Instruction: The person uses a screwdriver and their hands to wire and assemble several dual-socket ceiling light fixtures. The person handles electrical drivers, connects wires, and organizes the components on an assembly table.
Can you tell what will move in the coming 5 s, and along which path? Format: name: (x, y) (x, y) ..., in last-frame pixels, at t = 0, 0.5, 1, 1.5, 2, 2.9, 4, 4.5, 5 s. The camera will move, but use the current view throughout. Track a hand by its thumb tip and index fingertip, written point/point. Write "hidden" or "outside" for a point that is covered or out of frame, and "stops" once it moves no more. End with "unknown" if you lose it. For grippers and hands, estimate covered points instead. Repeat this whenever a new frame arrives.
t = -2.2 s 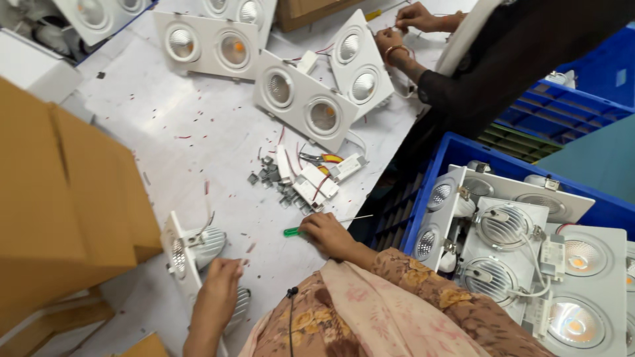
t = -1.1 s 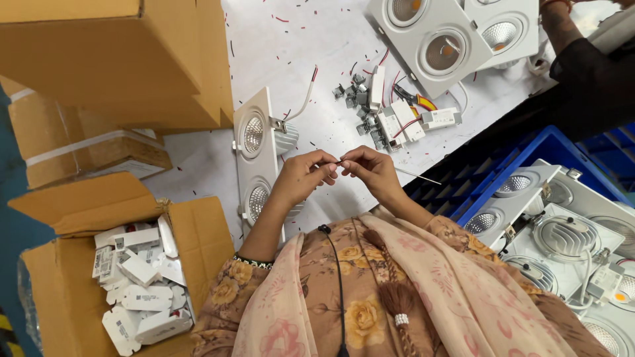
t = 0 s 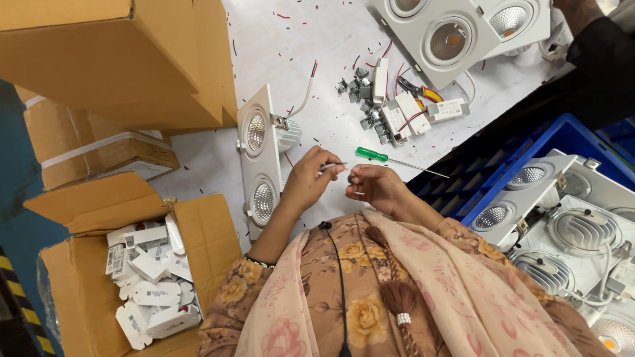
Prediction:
left hand: (340, 168)/(337, 166) (337, 166)/(335, 166) (339, 175)/(337, 172) (332, 173)/(328, 172) (323, 176)/(327, 179) (335, 172)/(331, 168) (334, 175)/(331, 171) (336, 170)/(331, 167) (327, 171)/(328, 173)
right hand: (357, 168)/(359, 175) (350, 169)/(351, 164) (346, 175)/(344, 180) (348, 179)/(350, 177) (347, 176)/(340, 173) (348, 168)/(346, 184) (339, 174)/(336, 180) (352, 172)/(352, 165) (350, 174)/(351, 170)

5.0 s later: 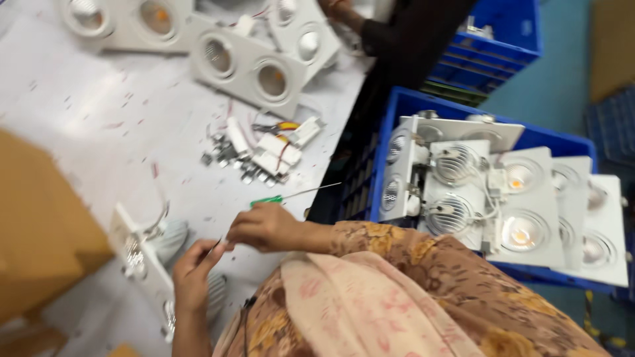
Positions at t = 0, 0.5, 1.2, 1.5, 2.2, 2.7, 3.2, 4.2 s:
white fixture cable with red and black leads: (212, 248) (218, 253) (208, 249) (207, 248) (218, 246) (216, 249) (227, 249) (219, 258)
right hand: (236, 241)/(233, 239) (235, 245)/(239, 250) (232, 241)/(226, 232) (223, 245)/(218, 242) (243, 235)/(247, 241) (236, 233)/(227, 224) (242, 234)/(251, 238) (232, 251)/(233, 244)

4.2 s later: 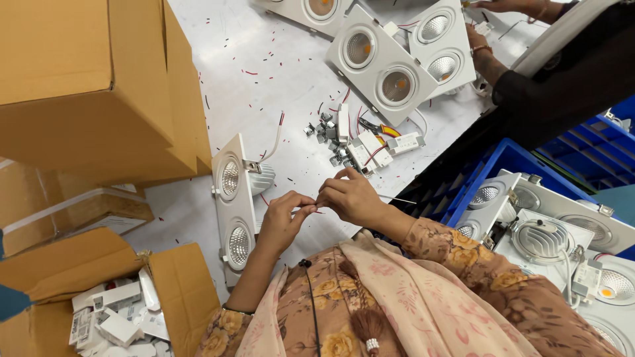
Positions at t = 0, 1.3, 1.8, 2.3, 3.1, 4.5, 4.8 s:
green-handled screwdriver: (383, 196) (383, 196) (383, 196) (383, 196) (383, 196) (383, 196) (357, 185)
white LED driver box: (362, 157) (362, 157) (362, 157) (362, 157) (368, 157) (333, 208) (335, 206)
left hand: (315, 207)/(313, 205) (317, 197)/(315, 197) (320, 200)/(313, 200) (314, 200)/(311, 198) (303, 200)/(301, 197) (308, 208)/(310, 205) (305, 207)/(308, 202)
right hand: (319, 206)/(324, 201) (327, 193)/(325, 188) (327, 194)/(329, 198) (356, 189)/(355, 193) (378, 150)/(352, 147) (345, 217)/(339, 194) (349, 198)/(350, 180)

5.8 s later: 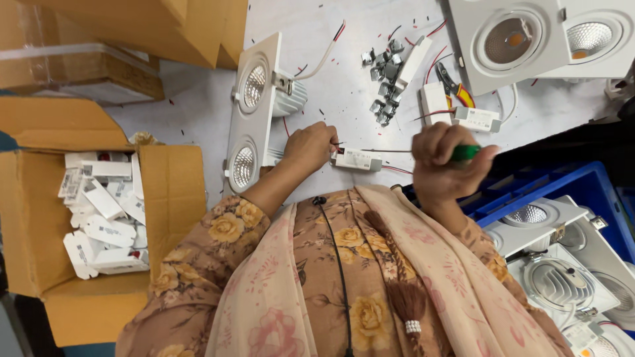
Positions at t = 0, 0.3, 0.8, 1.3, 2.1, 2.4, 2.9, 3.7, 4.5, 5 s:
green-handled screwdriver: (422, 152) (379, 154) (360, 147) (359, 144) (362, 140) (361, 139) (366, 139) (367, 135) (369, 144) (358, 150)
right hand: (497, 150)/(444, 165) (446, 160)/(412, 173) (428, 154)/(402, 168) (422, 154)/(399, 168) (417, 156)/(396, 171) (413, 155)/(395, 171) (418, 158)/(395, 173) (414, 162)/(396, 177) (433, 156)/(400, 171) (428, 152)/(397, 168)

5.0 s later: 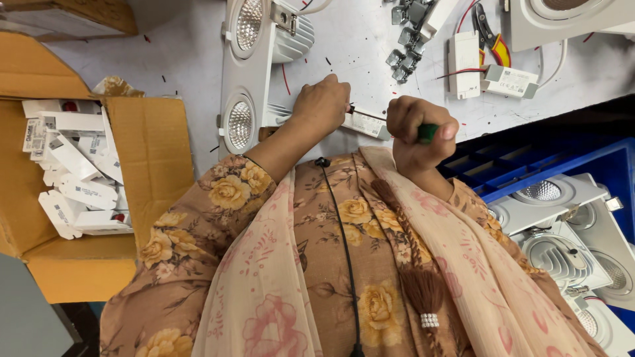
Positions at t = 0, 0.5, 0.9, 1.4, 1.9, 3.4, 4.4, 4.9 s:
green-handled screwdriver: (397, 124) (387, 119) (387, 119) (387, 120) (387, 121) (390, 121) (445, 108) (449, 147)
white fixture cable with red and black leads: (340, 108) (341, 107) (341, 108) (342, 108) (341, 108) (342, 109) (330, 110) (303, 110)
left hand: (342, 107)/(343, 105) (342, 105)/(342, 101) (339, 98)/(341, 100) (339, 98)/(341, 100) (338, 100)/(340, 103) (337, 99)/(349, 78) (334, 103)/(339, 92) (398, 91)/(402, 72)
right hand: (456, 126)/(413, 140) (436, 117)/(405, 134) (434, 118)/(405, 135) (437, 119)/(406, 136) (434, 120)/(405, 137) (441, 120)/(409, 136) (531, 101)/(467, 117) (393, 135)/(404, 126)

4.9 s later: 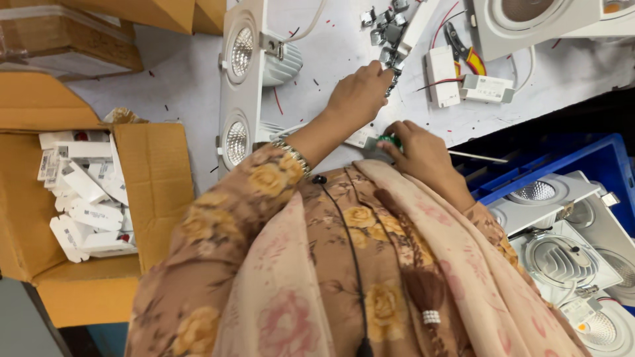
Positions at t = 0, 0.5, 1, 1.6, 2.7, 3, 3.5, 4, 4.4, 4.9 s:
green-handled screwdriver: (437, 150) (394, 117) (402, 115) stops
white LED driver box: (363, 139) (363, 139) (363, 139) (363, 139) (339, 139) (337, 140) (338, 141) (342, 139) (344, 132) (348, 136)
small grey terminal cover: (389, 77) (368, 72) (345, 99) (345, 108) (334, 126) (335, 128) (335, 130) (337, 134) (328, 123) (327, 131)
left hand: (380, 103)/(381, 85) (362, 94)/(363, 75) (340, 109)/(341, 100) (343, 110)/(343, 99) (322, 117)/(323, 117) (326, 118)/(326, 109) (327, 121)/(325, 111) (325, 122)/(326, 111) (326, 133)/(324, 113) (325, 141)/(323, 119)
right hand: (380, 144)/(389, 134) (372, 119)/(373, 99) (355, 116)/(352, 94) (354, 116)/(354, 97) (341, 135)/(337, 118) (340, 135)/(337, 122) (339, 136)/(339, 126) (338, 139)/(340, 129) (333, 135)/(334, 119) (346, 151)/(345, 127)

